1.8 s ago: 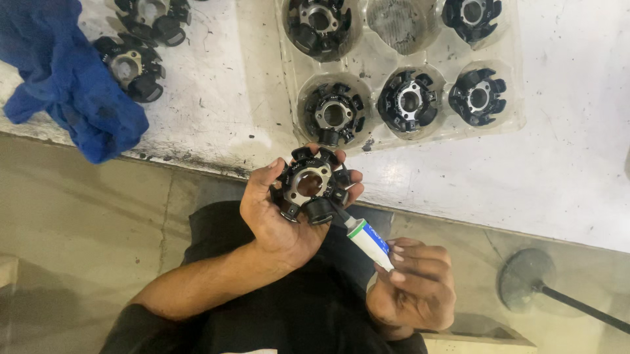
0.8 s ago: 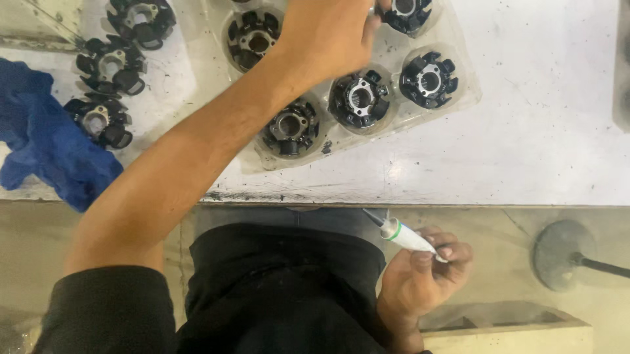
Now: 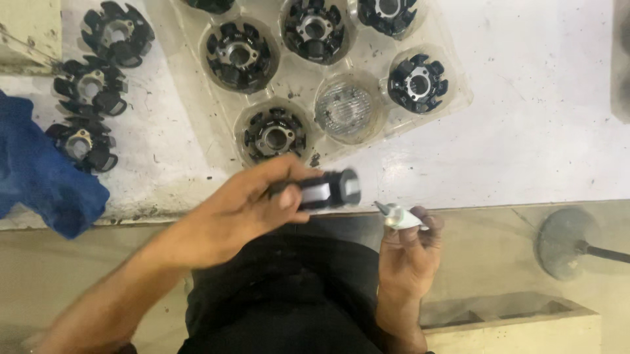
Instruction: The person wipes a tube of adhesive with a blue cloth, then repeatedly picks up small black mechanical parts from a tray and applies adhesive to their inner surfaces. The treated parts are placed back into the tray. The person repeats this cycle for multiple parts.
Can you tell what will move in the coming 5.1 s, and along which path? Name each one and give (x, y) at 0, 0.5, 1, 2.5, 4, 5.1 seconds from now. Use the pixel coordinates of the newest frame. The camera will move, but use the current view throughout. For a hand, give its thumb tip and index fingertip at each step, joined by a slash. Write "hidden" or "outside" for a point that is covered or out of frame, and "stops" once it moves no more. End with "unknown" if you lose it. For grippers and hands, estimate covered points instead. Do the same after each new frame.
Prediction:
white adhesive tube: (401, 217) (347, 230) (343, 265) (333, 256) (409, 273) (457, 248)
black stator with metal hub: (320, 192) (228, 202) (257, 223) (259, 213) (277, 198) (346, 107)
black stator with metal hub: (417, 84) (417, 84) (417, 84) (417, 84) (417, 84) (428, 91)
left hand: (299, 190)/(308, 196) (195, 244)/(203, 153) (234, 252)/(269, 204) (219, 217)/(251, 185) (226, 174)/(275, 157) (434, 61)/(444, 60)
right hand: (412, 230)/(429, 220) (360, 245)/(386, 248) (350, 272)/(375, 293) (349, 270)/(365, 282) (423, 284)/(449, 297) (479, 260)/(481, 257)

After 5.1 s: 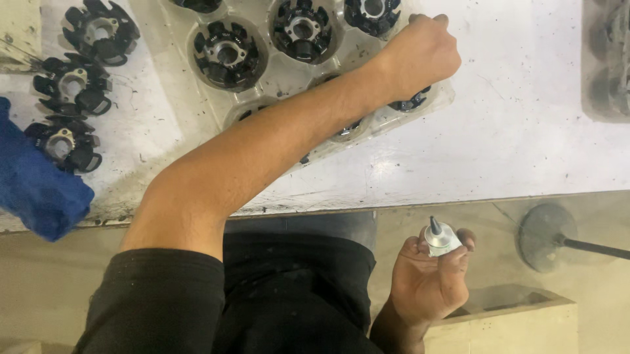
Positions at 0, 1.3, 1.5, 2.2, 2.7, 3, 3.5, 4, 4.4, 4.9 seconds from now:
white adhesive tube: (441, 239) (332, 264) (327, 261) (329, 260) (334, 255) (339, 262) (338, 264) (378, 274) (425, 291) (426, 261)
black stator with metal hub: (411, 90) (216, 217) (215, 220) (223, 214) (232, 209) (250, 214) (257, 213) (261, 212) (355, 123) (409, 97)
left hand: (416, 62)/(426, 61) (213, 235)/(248, 189) (197, 235)/(253, 191) (192, 208)/(260, 178) (199, 198)/(245, 168) (221, 196)/(263, 172) (230, 193)/(270, 175) (228, 186)/(272, 170) (358, 82)/(368, 84) (423, 36)/(427, 40)
right hand: (461, 250)/(463, 247) (348, 273)/(361, 281) (342, 273)/(357, 279) (344, 273)/(358, 279) (350, 268)/(366, 277) (350, 276)/(373, 286) (354, 274)/(370, 289) (395, 297)/(419, 296) (443, 311)/(465, 312) (449, 272)/(458, 272)

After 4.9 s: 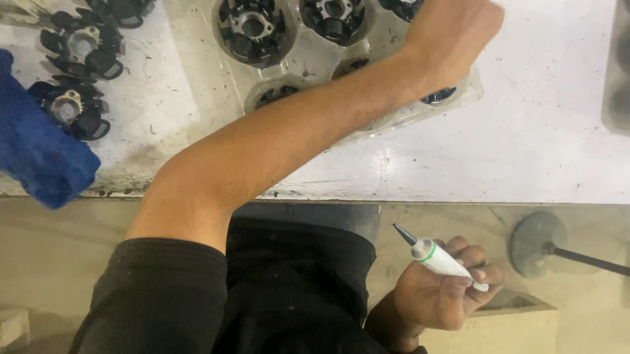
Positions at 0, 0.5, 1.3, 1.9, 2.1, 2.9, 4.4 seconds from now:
white adhesive tube: (439, 260) (444, 232) (358, 230) (342, 244) (342, 245) (343, 247) (357, 240)
black stator with metal hub: (438, 90) (430, 72) stops
black stator with metal hub: (400, 6) (359, 62) (282, 168) (265, 199) (272, 196) (262, 189) (284, 193)
right hand: (462, 272)/(471, 272) (466, 246)/(467, 237) (371, 235)/(390, 225) (354, 249)/(370, 260) (356, 258)/(368, 261) (359, 260)/(371, 264) (378, 254)/(398, 258)

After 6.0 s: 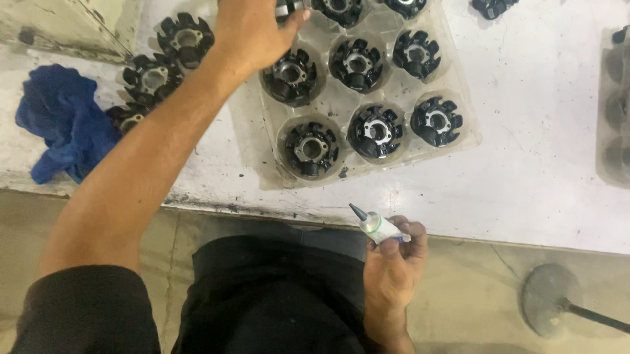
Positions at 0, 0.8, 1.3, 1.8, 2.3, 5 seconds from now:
white adhesive tube: (381, 228) (355, 267) (351, 272) (351, 270) (359, 270) (381, 238)
black stator with metal hub: (285, 8) (294, 212) (292, 227) (293, 219) (286, 210) hidden
left hand: (311, 19)/outside (261, 217)/(302, 191) (246, 233)/(300, 198) (245, 214)/(301, 191) (242, 196)/(279, 176) unknown
right hand: (394, 243)/(408, 230) (365, 274)/(382, 297) (371, 283)/(378, 300) (366, 279)/(376, 297) (372, 273)/(386, 295) (392, 251)/(408, 248)

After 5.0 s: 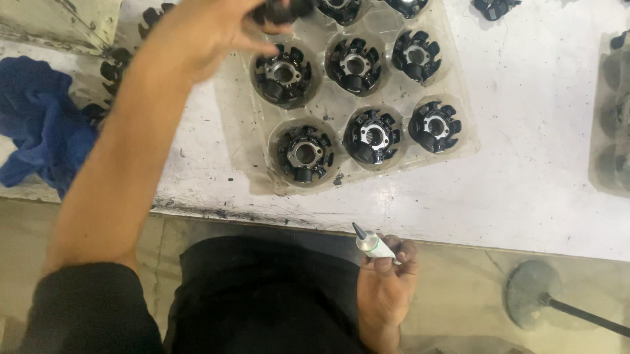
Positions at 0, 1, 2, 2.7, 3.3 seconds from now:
white adhesive tube: (375, 246) (343, 236) (336, 276) (339, 276) (359, 274)
black stator with metal hub: hidden (267, 191) (274, 236) (281, 224) (277, 212)
right hand: (386, 260)/(402, 257) (354, 247)/(373, 244) (360, 286)/(369, 303) (357, 288)/(368, 302) (368, 277)/(393, 301)

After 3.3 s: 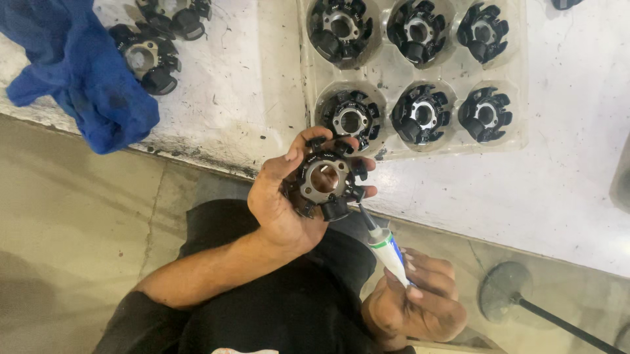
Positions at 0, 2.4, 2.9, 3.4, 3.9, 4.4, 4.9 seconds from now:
white adhesive tube: (388, 254) (402, 247) (388, 240) (411, 254) (371, 261) (361, 262) (363, 260)
black stator with metal hub: hidden hidden hidden hidden (325, 188) (329, 211) (331, 205)
right hand: (397, 259)/(422, 285) (408, 256)/(429, 275) (398, 252)/(420, 265) (421, 262)/(436, 270) (380, 269)/(404, 283) (377, 280)/(390, 285) (380, 276)/(388, 284)

